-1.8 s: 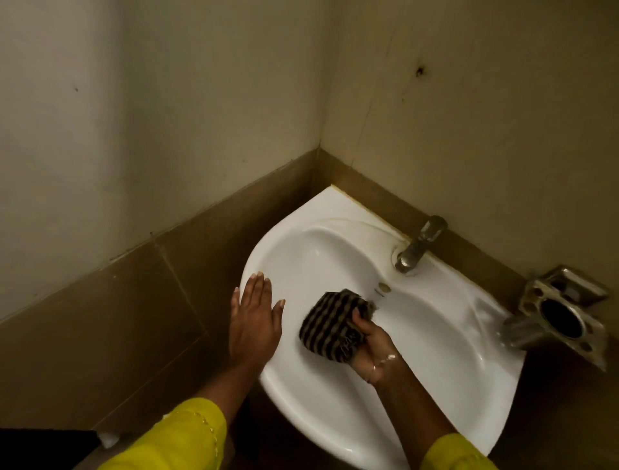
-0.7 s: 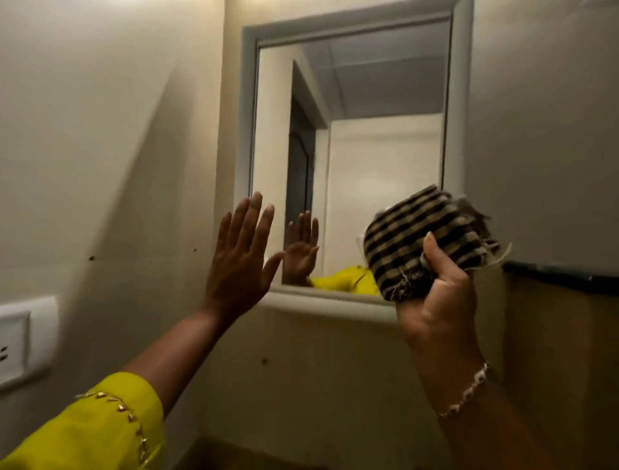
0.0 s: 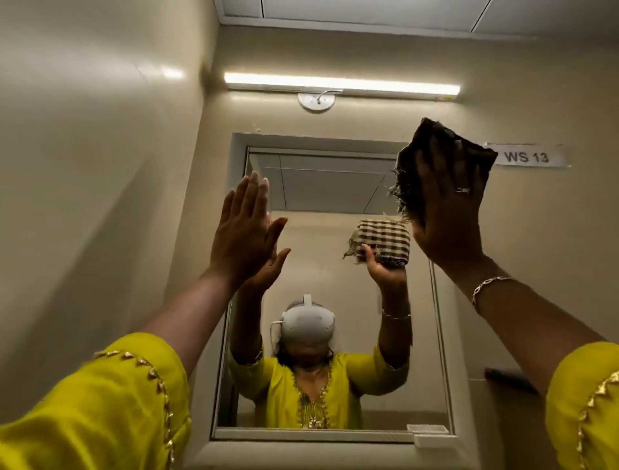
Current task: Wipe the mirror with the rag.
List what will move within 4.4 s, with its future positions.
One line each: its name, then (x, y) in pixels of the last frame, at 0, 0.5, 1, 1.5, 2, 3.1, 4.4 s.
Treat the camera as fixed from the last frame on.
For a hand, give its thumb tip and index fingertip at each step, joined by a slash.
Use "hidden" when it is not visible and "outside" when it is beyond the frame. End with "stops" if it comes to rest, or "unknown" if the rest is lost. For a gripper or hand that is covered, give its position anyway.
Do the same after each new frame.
dark checkered rag: (443, 172) (422, 184) (408, 208) (405, 212) (400, 204) (384, 184) (266, 173)
left hand: (286, 212)/(261, 178) (281, 201)/(253, 172) (280, 218)/(248, 181) (272, 216)/(240, 182) (241, 203)/(221, 205) (234, 218)/(230, 252) (219, 218)/(228, 254)
right hand: (410, 195)/(422, 150) (393, 202)/(402, 163) (390, 207)/(376, 190) (391, 211)/(401, 182) (382, 198)/(387, 172) (366, 176)/(383, 152) (245, 176)/(246, 146)

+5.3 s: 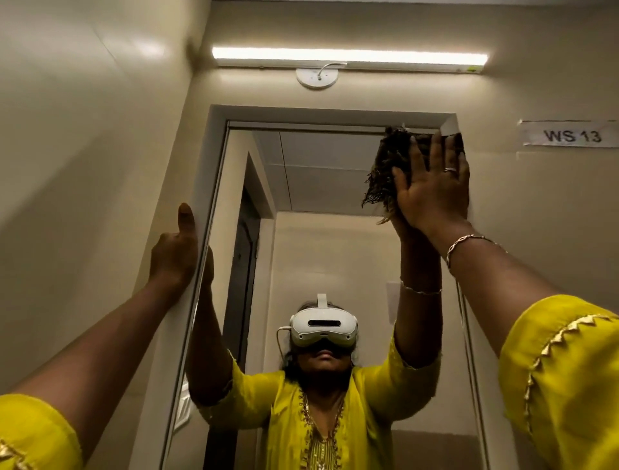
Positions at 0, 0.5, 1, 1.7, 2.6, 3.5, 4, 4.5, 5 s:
dark checkered rag: (422, 172) (331, 180) (242, 174) (317, 197) (395, 218) (238, 215) (312, 231) (409, 226) (383, 248)
left hand: (185, 204)/(197, 248) (182, 206)/(201, 246) (179, 206)/(202, 250) (179, 206)/(199, 246) (191, 226)/(205, 273) (165, 236)/(202, 278) (168, 237)/(197, 278) (171, 239)/(190, 281) (166, 239)/(194, 275)
right hand: (395, 165)/(412, 133) (309, 171)/(331, 138) (212, 176)/(222, 137) (289, 200)/(292, 161) (367, 212)/(390, 177) (206, 218)/(218, 176) (280, 241)/(287, 200) (383, 229)/(393, 189) (354, 238)/(384, 207)

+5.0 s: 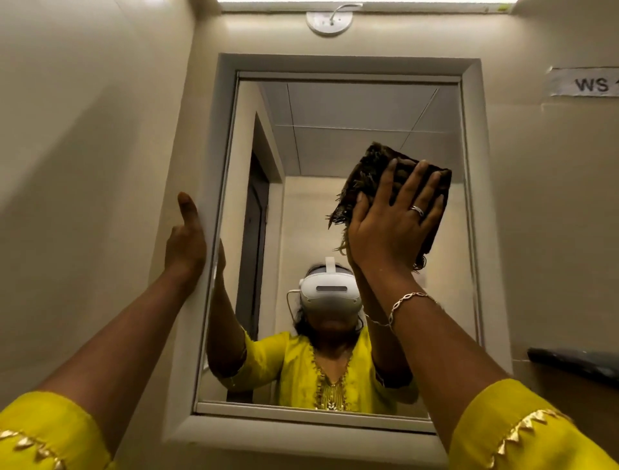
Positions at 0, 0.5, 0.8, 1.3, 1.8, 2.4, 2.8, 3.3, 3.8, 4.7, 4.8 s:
dark checkered rag: (397, 202) (284, 192) (251, 187) (286, 199) (405, 205) (437, 223) (339, 222) (252, 212) (286, 241) (459, 253) (460, 263)
left hand: (184, 193)/(212, 229) (180, 195)/(220, 235) (180, 196)/(210, 241) (179, 194)/(211, 239) (183, 193)/(210, 233) (181, 193)/(214, 226) (177, 193)/(214, 227) (175, 198)/(222, 225) (175, 195)/(202, 227) (191, 199)/(209, 234) (191, 200)/(208, 233)
right hand: (367, 192)/(399, 161) (256, 190)/(283, 154) (220, 186)/(239, 144) (255, 208)/(267, 167) (377, 210)/(389, 167) (408, 214)/(441, 186) (312, 219)/(342, 186) (220, 216)/(239, 170) (256, 256)/(266, 211) (428, 255)/(451, 212) (429, 262)/(457, 220)

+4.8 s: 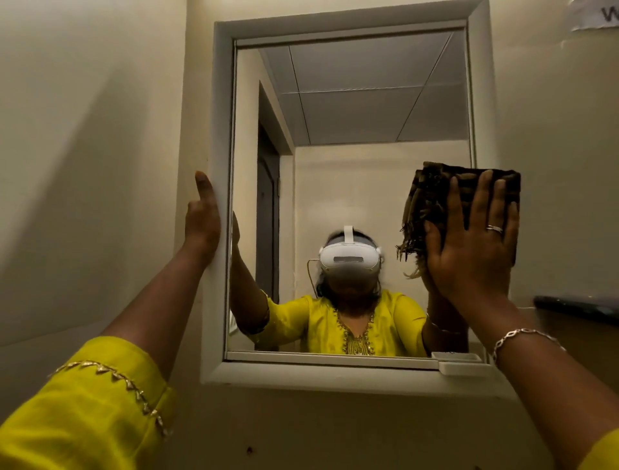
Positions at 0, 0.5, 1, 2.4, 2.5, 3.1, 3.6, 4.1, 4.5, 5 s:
dark checkered rag: (462, 216) (400, 228) (283, 214) (418, 230) (439, 229) (409, 257) (298, 247) (251, 255) (301, 270) (413, 264)
left hand: (203, 174)/(222, 204) (199, 174)/(227, 211) (196, 173)/(220, 207) (194, 170)/(208, 197) (195, 167)/(211, 196) (197, 172)/(217, 192) (203, 210)/(219, 228) (202, 263)/(235, 279) (202, 265)/(214, 293) (197, 265)/(228, 283)
right hand: (432, 217)/(460, 174) (369, 227)/(402, 188) (255, 221)/(277, 179) (391, 243)/(402, 199) (409, 240)/(423, 195) (374, 259)/(405, 220) (269, 257)/(287, 212) (227, 273)/(235, 226) (280, 293)/(280, 246) (387, 281)/(395, 235)

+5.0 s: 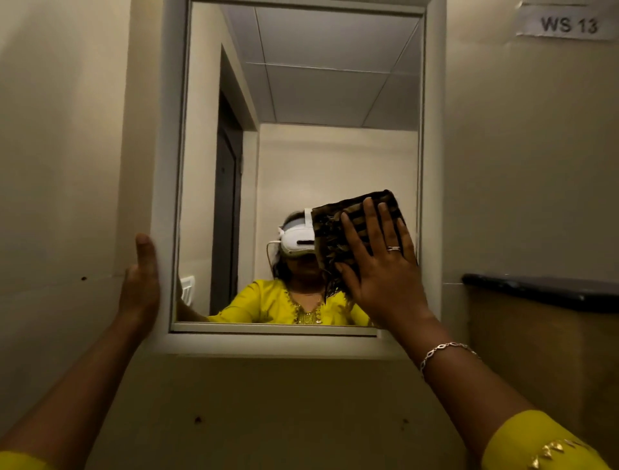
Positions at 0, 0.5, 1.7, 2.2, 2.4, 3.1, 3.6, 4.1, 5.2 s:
dark checkered rag: (362, 240) (394, 264) (205, 272) (338, 266) (375, 265) (342, 283) (220, 276) (220, 302) (397, 306)
left hand: (142, 234)/(178, 255) (140, 231)/(152, 243) (113, 241)/(178, 244) (123, 236)/(151, 244) (127, 242)/(148, 244) (132, 244)/(143, 243) (128, 242)/(151, 244) (122, 246)/(166, 263) (335, 306)/(312, 261)
right hand: (337, 256)/(347, 212) (363, 268)/(392, 232) (186, 296)/(178, 248) (315, 286)/(315, 241) (352, 281)/(359, 236) (304, 288)/(344, 257) (191, 303)/(202, 256) (223, 325)/(186, 311) (410, 324)/(374, 317)

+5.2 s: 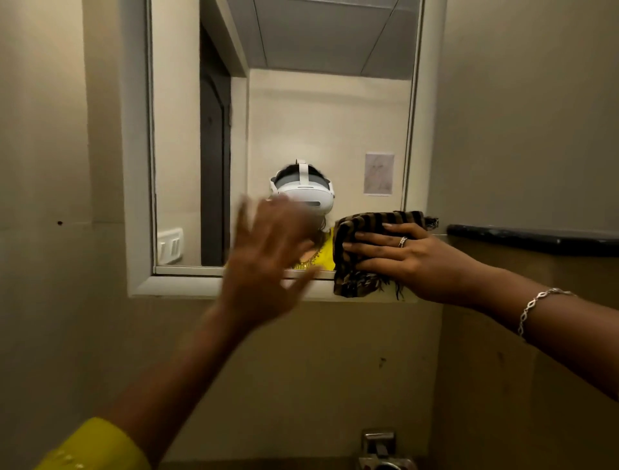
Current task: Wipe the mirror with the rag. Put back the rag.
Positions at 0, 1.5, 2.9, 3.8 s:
dark checkered rag: (379, 252) (470, 302) (561, 211) outside
left hand: (315, 247)/(293, 203) (442, 278)/(435, 261) (541, 186)/(547, 179) outside/(570, 230)
right hand: (391, 269)/(356, 262) (458, 264)/(434, 271) (591, 184)/(562, 177) outside/(614, 233)

